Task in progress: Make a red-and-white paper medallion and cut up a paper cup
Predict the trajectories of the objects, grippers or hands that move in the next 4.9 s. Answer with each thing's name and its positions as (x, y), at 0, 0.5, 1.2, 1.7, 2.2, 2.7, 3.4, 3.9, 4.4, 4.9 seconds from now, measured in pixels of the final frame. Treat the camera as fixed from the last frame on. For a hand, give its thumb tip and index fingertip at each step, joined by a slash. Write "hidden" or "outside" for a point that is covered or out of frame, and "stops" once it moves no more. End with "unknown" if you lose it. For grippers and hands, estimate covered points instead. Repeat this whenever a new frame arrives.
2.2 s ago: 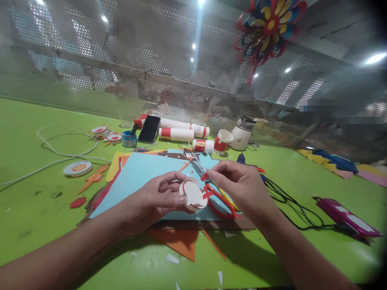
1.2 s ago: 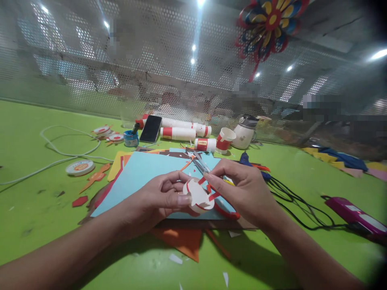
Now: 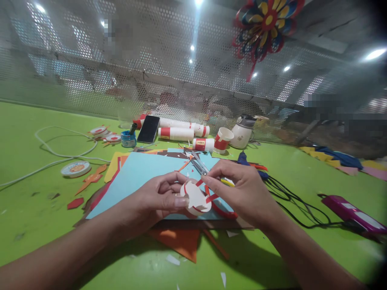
red-and-white paper medallion: (196, 197) (195, 197) (197, 200) (196, 200) (196, 199) (193, 192) (198, 205) (198, 206) (198, 206) (197, 201)
left hand: (189, 203)/(196, 186) (190, 201)/(196, 186) (188, 204)/(194, 189) (188, 205)/(195, 191) (186, 203)/(194, 188) (183, 198)/(194, 179) (191, 210)/(200, 191) (191, 213)/(200, 194) (189, 212)/(199, 193) (189, 205)/(197, 189)
right hand: (207, 178)/(207, 187) (211, 172)/(211, 184) (205, 181)/(206, 190) (205, 182)/(207, 191) (207, 174)/(207, 183) (213, 167)/(213, 181) (209, 182)/(209, 188) (208, 183)/(212, 191) (208, 183)/(211, 191) (214, 168)/(208, 179)

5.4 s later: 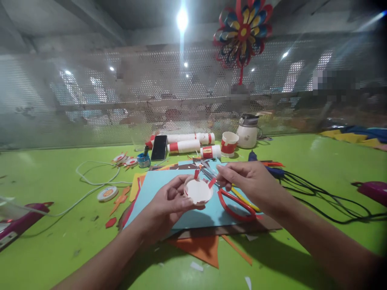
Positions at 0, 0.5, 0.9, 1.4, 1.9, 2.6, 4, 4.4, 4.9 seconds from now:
red-and-white paper medallion: (198, 191) (195, 186) (196, 187) (197, 188) (195, 181) (186, 196) (196, 215) (195, 214) (196, 205)
left hand: (194, 201)/(199, 179) (195, 197)/(194, 175) (196, 202)/(191, 175) (197, 206)/(193, 174) (194, 197)/(193, 167) (175, 190)/(195, 185) (190, 191)/(210, 216) stops
right hand: (217, 169)/(222, 187) (210, 176)/(217, 195) (206, 184)/(210, 204) (207, 184)/(209, 201) (207, 182)/(203, 197) (205, 214)/(210, 231) (204, 199)/(203, 207) (203, 198)/(205, 213) (209, 189)/(202, 202)

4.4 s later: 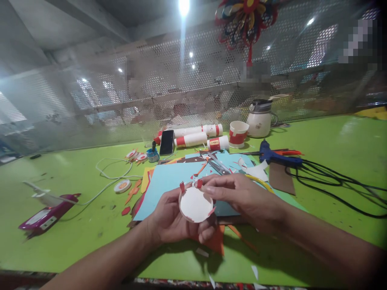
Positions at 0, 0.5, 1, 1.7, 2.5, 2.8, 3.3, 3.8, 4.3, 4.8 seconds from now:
red-and-white paper medallion: (196, 204) (197, 195) (199, 187) (199, 185) (200, 185) (201, 187) (202, 187) (203, 189) (205, 189) (206, 192)
left hand: (192, 182)/(210, 206) (194, 183)/(211, 205) (191, 179)/(205, 185) (188, 179)/(204, 174) (191, 180)/(202, 176) (191, 182)/(206, 181) (193, 182)/(211, 182) stops
right hand: (202, 188)/(206, 203) (208, 179)/(203, 193) (208, 174)/(203, 190) (210, 172)/(202, 191) (209, 171)/(200, 188) (210, 171)/(204, 193) (208, 173)/(206, 188) (207, 179)/(210, 185) (208, 178)/(211, 183) (208, 176)/(210, 184)

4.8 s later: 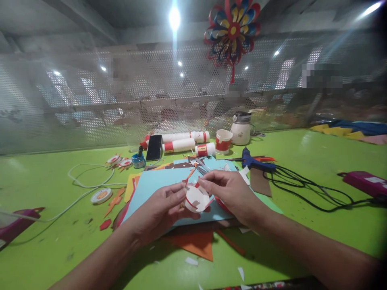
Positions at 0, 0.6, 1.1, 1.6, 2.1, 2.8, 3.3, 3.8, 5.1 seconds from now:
red-and-white paper medallion: (197, 198) (198, 202) (195, 202) (193, 201) (194, 199) (188, 195) (190, 195) (188, 195) (188, 202)
left hand: (190, 191)/(202, 189) (190, 198)/(201, 191) (190, 201)/(200, 189) (186, 202)/(196, 183) (185, 200)/(194, 184) (180, 193)/(187, 185) (185, 192)/(190, 192) (186, 185)/(184, 182) (185, 189)/(184, 187)
right hand: (198, 182)/(201, 190) (198, 182)/(203, 188) (197, 184)/(197, 194) (199, 185)/(198, 193) (200, 185)/(201, 191) (196, 185)/(199, 189) (196, 185)/(200, 194) (190, 190)/(198, 196) (185, 197)/(192, 200)

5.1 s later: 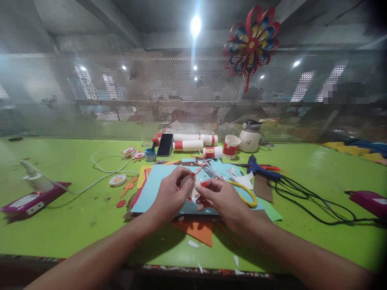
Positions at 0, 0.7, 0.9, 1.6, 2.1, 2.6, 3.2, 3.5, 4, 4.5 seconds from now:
red-and-white paper medallion: (196, 192) (197, 198) (197, 200) (197, 203) (194, 205) (193, 211) (194, 191) (193, 193) (199, 201) (199, 201)
left hand: (194, 180)/(193, 179) (198, 187)/(199, 188) (198, 190)/(199, 190) (202, 191)/(197, 185) (204, 197)/(200, 182) (201, 204)/(204, 182) (198, 184)/(194, 181) (190, 182)/(190, 184) (198, 190)/(199, 191) (201, 190)/(197, 185)
right hand: (194, 186)/(199, 191) (200, 184)/(203, 190) (199, 185)/(203, 192) (202, 189)/(203, 189) (200, 188)/(200, 189) (195, 198)/(199, 198) (198, 183)/(203, 185) (196, 186)/(201, 189) (199, 186)/(200, 191) (200, 185)/(200, 187)

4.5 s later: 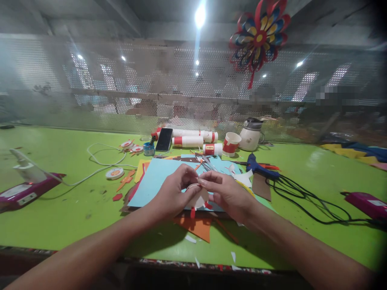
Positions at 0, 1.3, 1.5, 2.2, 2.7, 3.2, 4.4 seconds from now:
red-and-white paper medallion: (199, 197) (191, 182) (192, 187) (197, 201) (197, 202) (195, 196) (195, 177)
left hand: (201, 186)/(197, 181) (194, 171)/(192, 173) (197, 177)/(196, 177) (202, 191)/(198, 189) (202, 191)/(198, 182) (202, 185)/(197, 175) (191, 175)/(193, 175)
right hand: (200, 181)/(200, 183) (195, 184)/(199, 179) (200, 179)/(203, 174) (198, 185)/(204, 190) (199, 186)/(202, 188) (205, 173)/(205, 179) (201, 174)/(204, 186)

